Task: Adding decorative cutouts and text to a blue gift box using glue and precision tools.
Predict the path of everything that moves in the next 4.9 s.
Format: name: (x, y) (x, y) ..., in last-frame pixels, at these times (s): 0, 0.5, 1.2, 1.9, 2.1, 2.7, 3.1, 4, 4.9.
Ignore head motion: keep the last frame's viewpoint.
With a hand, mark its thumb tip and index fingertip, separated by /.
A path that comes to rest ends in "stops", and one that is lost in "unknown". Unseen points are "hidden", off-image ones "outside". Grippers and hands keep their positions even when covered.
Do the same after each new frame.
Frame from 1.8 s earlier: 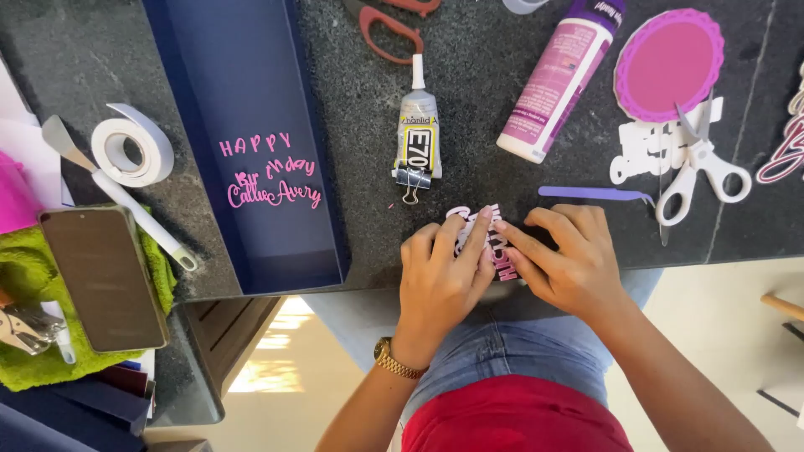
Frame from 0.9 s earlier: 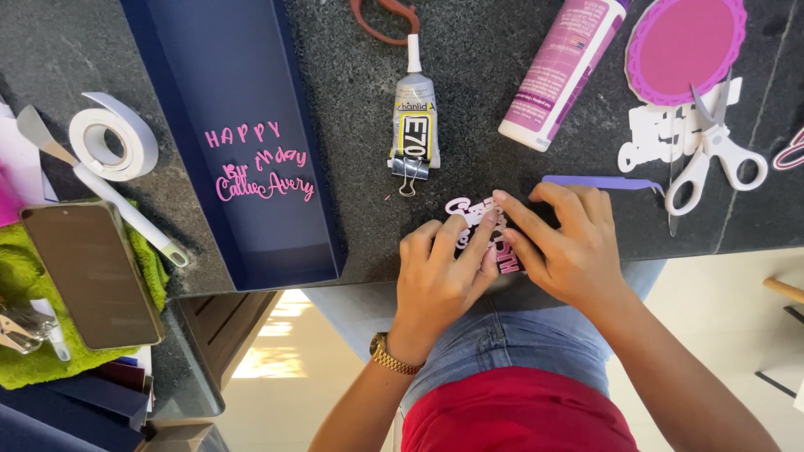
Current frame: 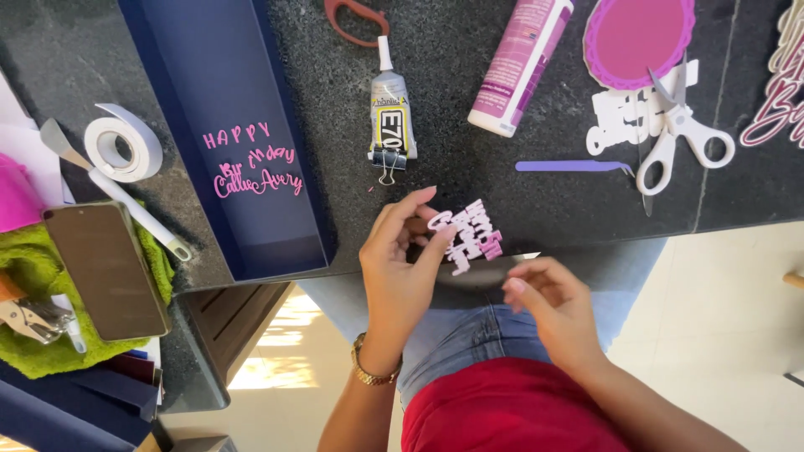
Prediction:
white and pink Happy 5th Birthday cutout: (466, 235) (524, 337) outside outside outside outside (503, 374) (473, 236) (472, 233)
left hand: (449, 230)/(433, 192) (551, 358)/(519, 272) outside outside outside outside (548, 406)/(541, 357) (382, 278)/(349, 249) (187, 164)/(170, 149)
right hand: (512, 282)/(511, 277) (547, 359)/(552, 356) outside outside outside outside (592, 425)/(612, 433) (479, 263)/(485, 221) (562, 250)/(571, 256)

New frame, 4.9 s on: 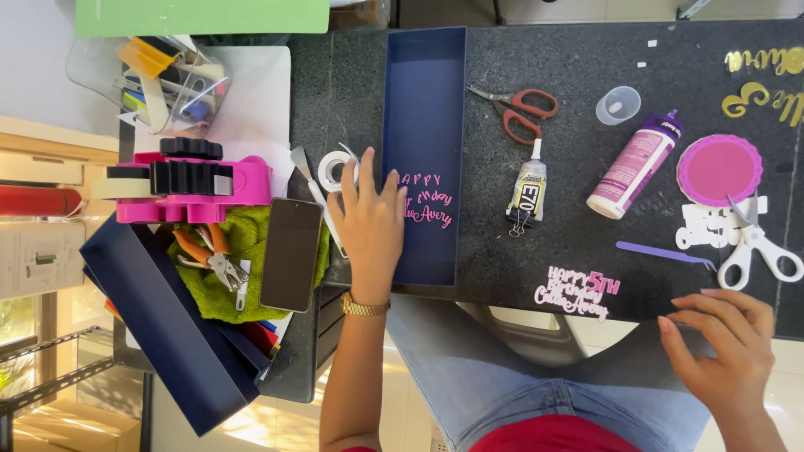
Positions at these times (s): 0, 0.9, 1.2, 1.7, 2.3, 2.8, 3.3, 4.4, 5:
long blue box with pink letters: (422, 157) (422, 157) (422, 157) (422, 157) (422, 157) (422, 157) (422, 157) (437, 188) (463, 209)
E7000 glue tube with binder clip: (529, 192) (529, 192) (529, 192) (529, 192) (529, 192) (529, 192) (529, 192) (527, 186) (552, 181)
left hand: (400, 186)/(394, 175) (387, 174)/(397, 176) (388, 171)/(393, 188) (382, 168)/(391, 180) (378, 179)/(383, 180) (375, 174)/(384, 189) (375, 180)/(386, 186) (404, 222)/(395, 211) (421, 259)/(413, 242)
right hand: (664, 312)/(672, 320) (681, 316)/(685, 323) (686, 316)/(690, 324) (686, 314)/(689, 322) (662, 304)/(665, 312) (671, 308)/(674, 316) (666, 308)/(672, 313) (525, 256)/(513, 229) (458, 242)/(454, 234)

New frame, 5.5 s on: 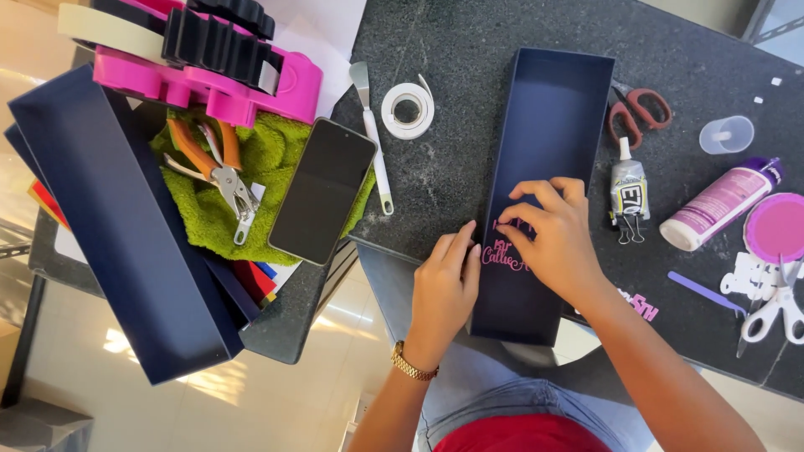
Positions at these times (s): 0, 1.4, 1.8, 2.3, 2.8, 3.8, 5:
long blue box with pink letters: (543, 188) (610, 265) stops
small pink letter H: (496, 225) outside outside outside outside outside outside
purple and white glue bottle: (720, 205) (720, 205) (720, 205) (716, 210) outside outside outside
left hand: (476, 247)/(474, 224) outside outside outside outside outside outside
right hand: (505, 223)/(506, 222) outside outside (751, 222)/(722, 206) outside outside outside

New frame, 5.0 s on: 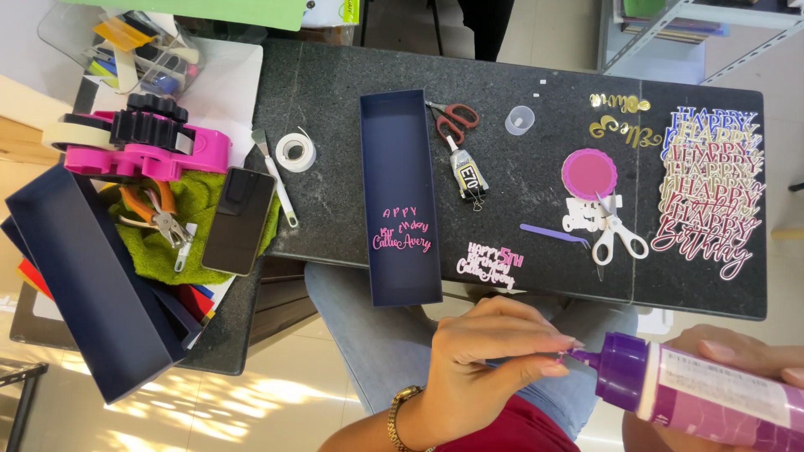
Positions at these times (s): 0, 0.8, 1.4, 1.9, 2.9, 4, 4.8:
small pink letter H: (564, 357) (561, 366) (562, 368) (531, 342) (523, 326) hidden hidden
purple and white glue bottle: (701, 392) (702, 405) (705, 409) (743, 256) (536, 155) stops
purple tweezers: (553, 234) (553, 234) (553, 234) (553, 234) (545, 237) (699, 328) (681, 330)
left hand: (562, 364)/(566, 344) (562, 368)/(568, 356) (565, 367)/(571, 358) (536, 345)/(543, 332) (526, 324)/(532, 318) (589, 385)/(603, 371) (584, 387)/(590, 383)
right hand: (722, 384)/(693, 423) (693, 356)/(661, 446) (698, 362)/(683, 432) (718, 238)/(766, 257) (551, 241)/(550, 235) (711, 311)/(696, 289) (682, 318)/(672, 294)

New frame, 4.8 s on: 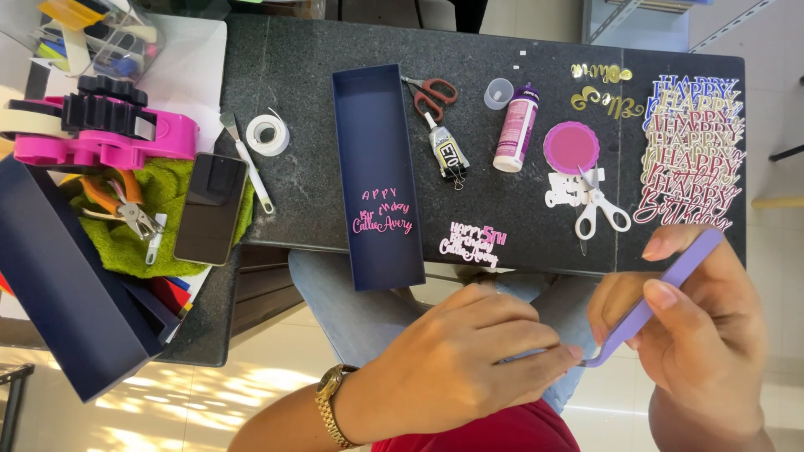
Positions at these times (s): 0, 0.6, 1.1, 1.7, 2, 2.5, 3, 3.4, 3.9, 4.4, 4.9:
white and pink Happy 5th Birthday cutout: (474, 244) (474, 244) (474, 244) (474, 244) (474, 244) (474, 244) (474, 244) (474, 244) (478, 244) (504, 239) (501, 236)
small pink letter H: hidden (560, 358) (508, 253) (521, 284) (520, 291) (519, 278) (531, 282) (580, 270) (588, 271) (564, 264) (482, 233)
purple tweezers: (657, 296) (656, 291) (563, 251) (581, 257) (583, 262) (584, 265) (589, 254) (634, 247) (646, 257) (626, 257) (530, 230)
left hand: (560, 359)/(566, 354) (551, 357)/(558, 336) (471, 308)/(457, 322) (499, 262)/(511, 249) (502, 254)/(511, 248) (511, 261)/(509, 257) (449, 244)/(455, 267) (504, 326)/(505, 330) (445, 246)/(456, 211) (497, 251)/(498, 222) (479, 250)/(480, 235)
right hand: (660, 285)/(649, 261) (665, 285)/(663, 266) (576, 267)/(583, 267) (594, 286)/(603, 285) (595, 289)/(605, 290) (598, 291)/(609, 292) (604, 283)/(612, 282) (647, 278)/(656, 282) (654, 283)/(660, 287) (625, 275)/(635, 279) (537, 249)/(547, 254)

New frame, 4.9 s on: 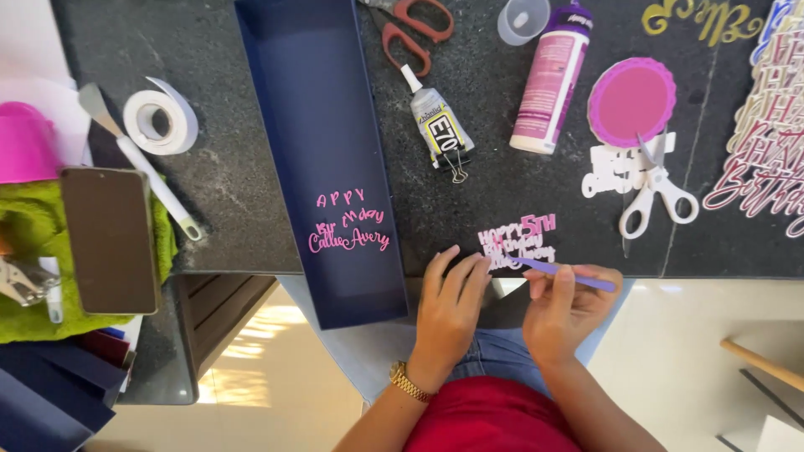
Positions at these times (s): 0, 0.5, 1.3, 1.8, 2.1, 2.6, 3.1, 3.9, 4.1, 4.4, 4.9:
white and pink Happy 5th Birthday cutout: (516, 242) (522, 232) (526, 230) stops
small pink letter H: (490, 239) (492, 234) (494, 229) stops
purple tweezers: (563, 272) (551, 265) (556, 258) (556, 257) (555, 257) (555, 256) (564, 255) (523, 261) (523, 260) (523, 260) (531, 259)
left hand: (487, 273)/(488, 258) (496, 261)/(482, 242) (499, 254)/(488, 235) (500, 252)/(487, 229) (501, 253)/(492, 227) (501, 253)/(492, 225) (502, 253)/(492, 224) (494, 251)/(489, 227) (493, 252)/(491, 228) (492, 251)/(491, 228) (496, 255)/(484, 226)
right hand: (565, 266)/(579, 275) (556, 260)/(569, 267) (558, 252)/(572, 258) (558, 250)/(570, 256) (558, 249)/(570, 255) (558, 248)/(570, 255) (567, 253)/(581, 256) (514, 243)/(501, 234) (516, 242)/(502, 231) (518, 242)/(502, 231) (524, 240)/(507, 227)

